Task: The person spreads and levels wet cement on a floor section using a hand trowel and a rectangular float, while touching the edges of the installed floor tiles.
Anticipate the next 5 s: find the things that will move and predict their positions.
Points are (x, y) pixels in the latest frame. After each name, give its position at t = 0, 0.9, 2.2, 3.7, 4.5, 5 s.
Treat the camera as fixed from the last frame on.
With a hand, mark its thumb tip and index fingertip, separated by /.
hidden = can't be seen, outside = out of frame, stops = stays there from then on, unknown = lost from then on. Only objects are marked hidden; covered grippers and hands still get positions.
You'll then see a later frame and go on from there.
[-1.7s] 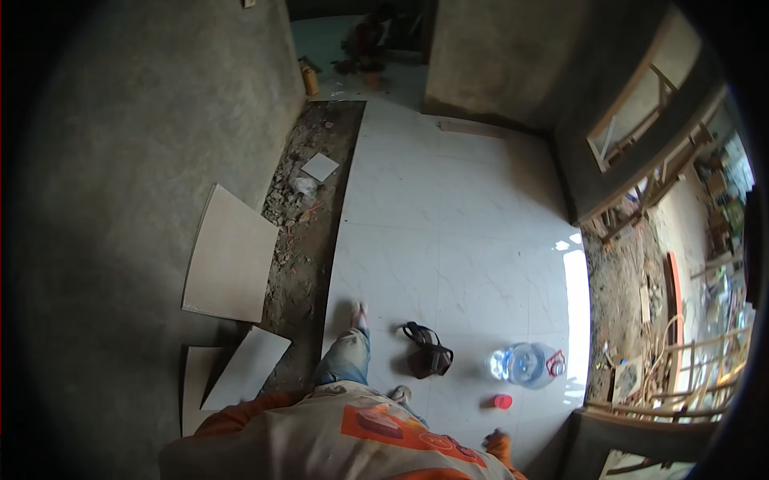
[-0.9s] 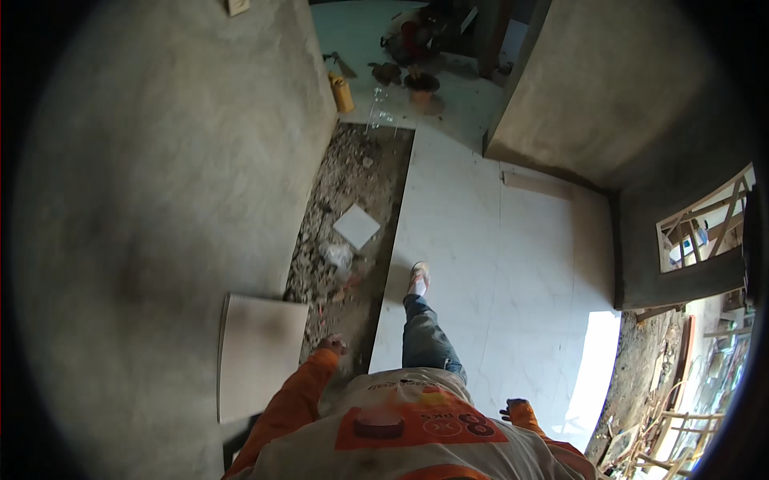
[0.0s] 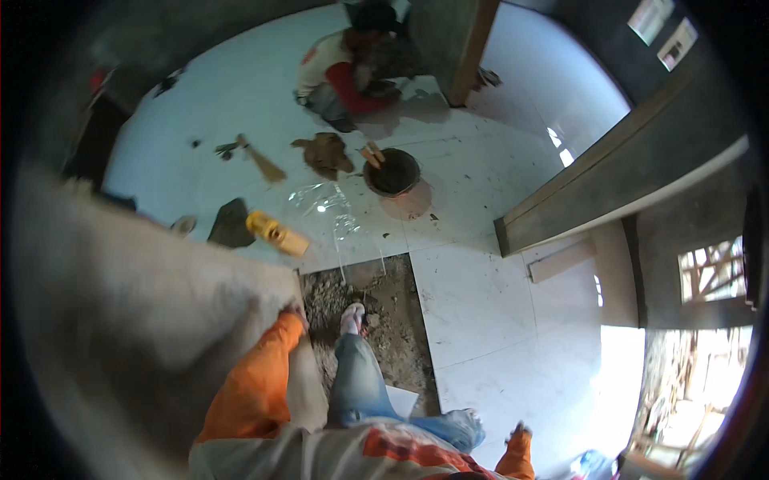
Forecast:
yellow plastic jerrycan: (278, 234) (286, 240) (536, 405) outside outside outside
left hand: (296, 310)/(286, 299) (274, 235)/(272, 232) (548, 400)/(550, 388) outside outside outside
right hand: (517, 414)/(515, 419) (463, 451)/(461, 457) outside outside outside outside

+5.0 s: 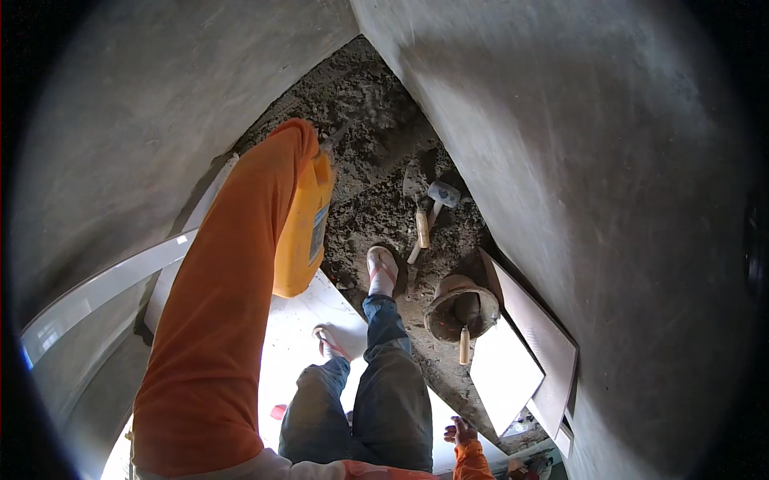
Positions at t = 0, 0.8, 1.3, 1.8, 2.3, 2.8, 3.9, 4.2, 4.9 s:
yellow plastic jerrycan: (304, 228) (294, 239) (269, 338) (286, 383) (262, 335) stops
wooden-handled hand trowel: (418, 202) (418, 202) (418, 190) (387, 211) (250, 229) (269, 182) (311, 168) (250, 189) (246, 142)
left hand: (307, 138)/(300, 124) (276, 246)/(267, 232) (275, 369)/(265, 368) (304, 409)/(296, 411) (308, 384)/(296, 382) (261, 231)/(242, 230) (264, 175)/(248, 173) (300, 205)/(278, 204) (247, 161)/(228, 160)
right hand: (456, 418)/(451, 420) (449, 348)/(448, 354) (430, 215)/(442, 216) (397, 219)/(404, 206) (270, 240)/(272, 231) (288, 177)/(294, 179) (334, 182)/(346, 171) (271, 193)/(275, 182) (272, 148)/(263, 133)

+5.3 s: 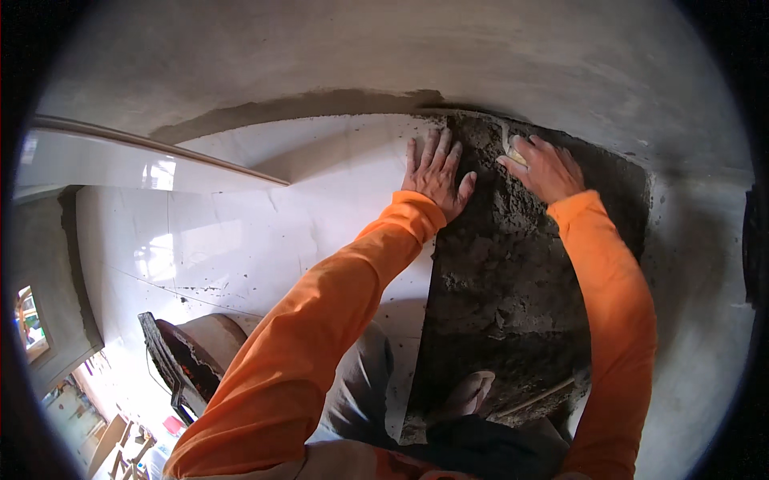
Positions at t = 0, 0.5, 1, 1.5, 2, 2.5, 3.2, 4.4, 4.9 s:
wooden-handled hand trowel: (501, 130) (490, 130) (563, 169) (490, 215) (468, 180) (462, 198) (569, 229) (630, 233) (607, 218)
left hand: (468, 174)/(457, 143) (384, 145)/(349, 127) (444, 144)/(417, 117) (354, 234)/(352, 204) (330, 254)/(324, 217) (328, 252)/(323, 215) (319, 245)/(317, 210) (324, 246)/(311, 213) (323, 244)/(307, 210)
right hand: (508, 160)/(521, 141) (498, 158)/(509, 142) (581, 218)/(592, 190) (499, 218)/(482, 222) (493, 173)/(474, 189) (491, 209)/(470, 222) (578, 236)/(574, 242) (615, 241)/(619, 248) (610, 235)/(609, 243)

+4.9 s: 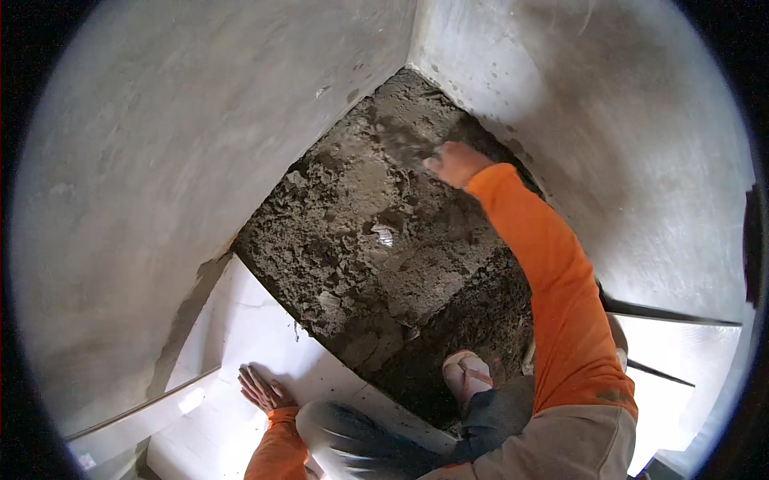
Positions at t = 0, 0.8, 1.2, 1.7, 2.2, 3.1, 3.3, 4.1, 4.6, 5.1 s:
wooden-handled hand trowel: (411, 149) (391, 143) (333, 216) (309, 250) (329, 195) (309, 268) (332, 245) (401, 119) (384, 141) (348, 188)
right hand: (426, 157)/(443, 157) (385, 157)/(401, 152) (353, 218)/(364, 206) (332, 246)/(343, 237) (347, 201)/(359, 193) (346, 289)/(352, 272) (369, 260)/(378, 239) (407, 148)/(424, 146) (389, 159)/(408, 159) (358, 200)/(375, 188)

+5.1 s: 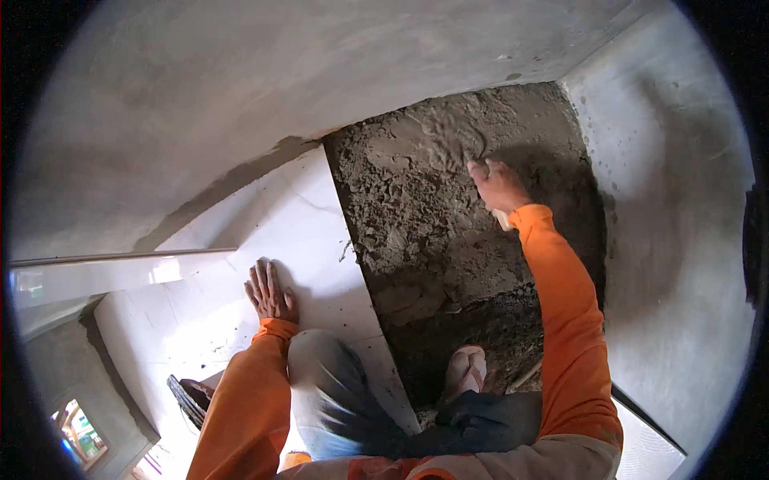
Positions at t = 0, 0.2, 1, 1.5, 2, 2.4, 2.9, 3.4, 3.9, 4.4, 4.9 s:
wooden-handled hand trowel: (463, 150) (440, 163) (414, 178) (445, 134) (442, 145) (419, 153) (377, 162) (391, 210) (372, 192) (405, 215) (407, 285)
left hand: (285, 293)/(269, 263) (287, 293)/(269, 265) (284, 293)/(266, 265) (297, 277)/(275, 249) (393, 204)/(370, 178) (307, 269)/(293, 246) (333, 243)/(302, 217) (383, 257)/(372, 231) (297, 308)/(275, 291) (297, 303)/(274, 286) (283, 298)/(269, 282)
right hand: (470, 165)/(483, 163) (457, 184)/(473, 180) (427, 194)/(438, 186) (479, 162)/(478, 141) (463, 166)/(471, 147) (455, 200)/(459, 175) (406, 171)/(424, 159) (410, 212)/(440, 215) (382, 194)/(403, 221) (413, 224)/(434, 256) (415, 314)/(437, 308)

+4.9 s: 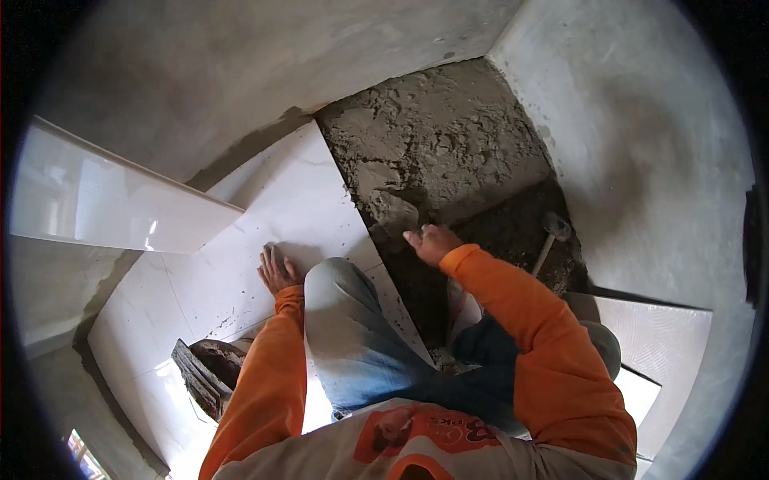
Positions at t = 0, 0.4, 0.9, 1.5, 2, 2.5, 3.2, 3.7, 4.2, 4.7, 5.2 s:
wooden-handled hand trowel: (398, 217) (438, 178) (527, 123) (474, 106) (503, 126) (518, 157) (529, 130) (499, 108) (524, 119) (520, 112) (508, 110)
left hand: (288, 259)/(274, 247) (301, 327)/(296, 317) (294, 371)/(296, 365) (256, 264)/(243, 254) (276, 260)/(250, 259) (277, 259)/(252, 257) (279, 264)/(254, 261) (275, 266)/(250, 263) unknown
right hand: (409, 237)/(427, 237) (441, 190)/(455, 192) (523, 116)/(528, 135) (473, 115)/(478, 123) (493, 137)/(494, 134) (520, 149)/(511, 164) (527, 138)/(535, 148) (495, 116)/(500, 120) (523, 124)/(521, 137) (521, 113)/(526, 122) (518, 116)/(521, 129)

